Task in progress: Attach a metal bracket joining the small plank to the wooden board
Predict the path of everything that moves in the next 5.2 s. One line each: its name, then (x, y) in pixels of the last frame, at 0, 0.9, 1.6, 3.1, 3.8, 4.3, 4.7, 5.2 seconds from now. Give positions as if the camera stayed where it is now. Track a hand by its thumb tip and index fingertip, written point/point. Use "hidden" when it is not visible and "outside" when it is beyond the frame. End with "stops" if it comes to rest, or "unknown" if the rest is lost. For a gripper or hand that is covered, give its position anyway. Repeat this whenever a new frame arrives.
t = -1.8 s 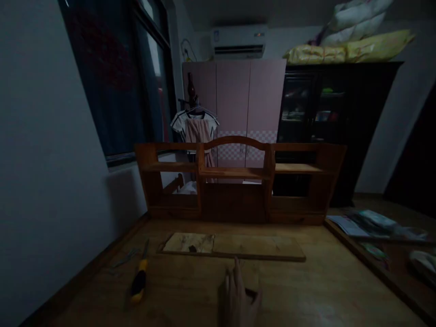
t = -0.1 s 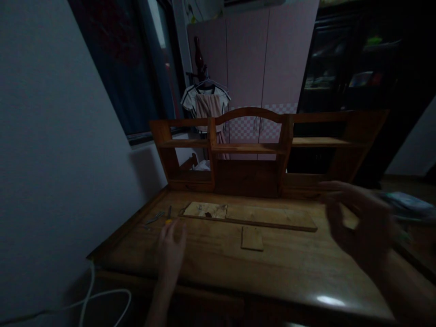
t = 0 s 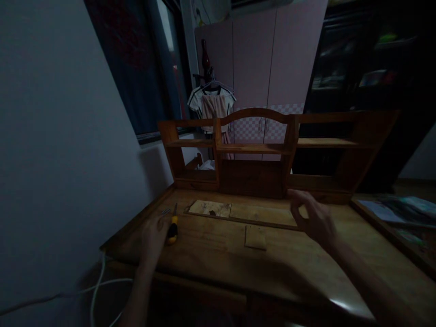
small metal bracket: hidden (162, 210) (253, 210) (256, 217) (254, 215) stops
left hand: (167, 219)/(167, 215) (164, 211)/(160, 210) (249, 211)/(253, 209) (255, 218)/(260, 215) (256, 217)/(258, 216) (253, 216)/(257, 220) (251, 215)/(253, 223) (252, 214)/(253, 222)
right hand: (295, 207)/(292, 193) (267, 225)/(261, 219) (256, 224)/(256, 210) stops

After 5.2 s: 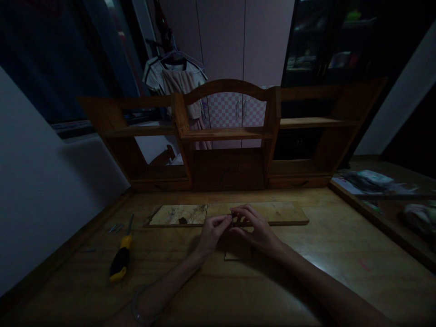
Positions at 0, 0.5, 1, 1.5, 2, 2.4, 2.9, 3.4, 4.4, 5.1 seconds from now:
left hand: (233, 217)/(234, 224) (234, 220)/(235, 219) (235, 217)/(237, 215) (235, 218)/(236, 218) (234, 216)/(231, 216) (236, 217)/(234, 212) (233, 215)/(234, 211) (232, 215)/(232, 210) (233, 215)/(231, 214) (235, 218)/(228, 217)
right hand: (236, 230)/(232, 212) (236, 231)/(232, 213) (239, 217)/(235, 214) (240, 221)/(236, 216) (240, 217)/(240, 214) (240, 214)/(240, 214) (240, 222)/(233, 215) (241, 223)/(231, 215) (238, 221)/(233, 216) (242, 213)/(239, 207)

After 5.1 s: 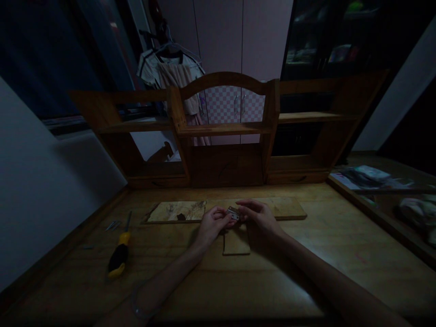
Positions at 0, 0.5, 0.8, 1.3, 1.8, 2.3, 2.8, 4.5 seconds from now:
left hand: (233, 214)/(227, 213) (222, 216)/(217, 197) (220, 219)/(214, 199) (223, 221)/(217, 201) (227, 217)/(228, 210) (231, 221)/(231, 218) (230, 221)/(230, 219) (149, 194)/(146, 194)
right hand: (241, 208)/(237, 203) (239, 212)/(237, 211) (242, 209)/(239, 209) (242, 210)/(239, 210) (239, 215)/(236, 216) (237, 219)/(235, 218) stops

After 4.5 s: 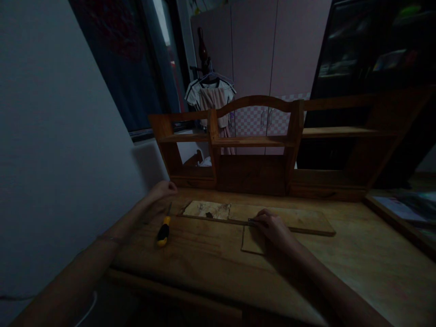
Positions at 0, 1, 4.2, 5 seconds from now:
yellow and black screwdriver: (164, 229) (164, 229) (273, 157) (256, 175)
left hand: (186, 189)/(184, 189) (249, 215)/(252, 212) (252, 220)/(252, 218) (253, 220)/(250, 218)
right hand: (256, 221)/(253, 222) (257, 222)/(253, 221) (268, 154)/(278, 148) (254, 174)/(262, 167)

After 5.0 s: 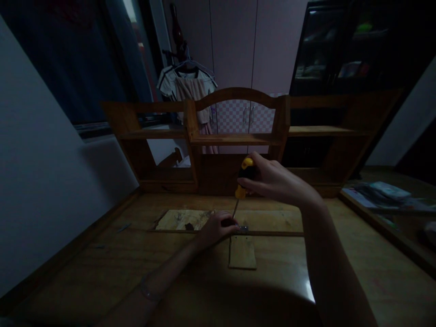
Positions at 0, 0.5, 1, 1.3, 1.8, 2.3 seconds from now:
yellow and black screwdriver: (244, 181) (243, 186) (240, 187) (238, 190) (237, 186) (238, 185)
right hand: (242, 180)/(250, 170) (240, 185)/(249, 177) (237, 187)/(245, 177) (237, 191)/(240, 180) (232, 185)/(242, 177) (232, 184)/(240, 176)

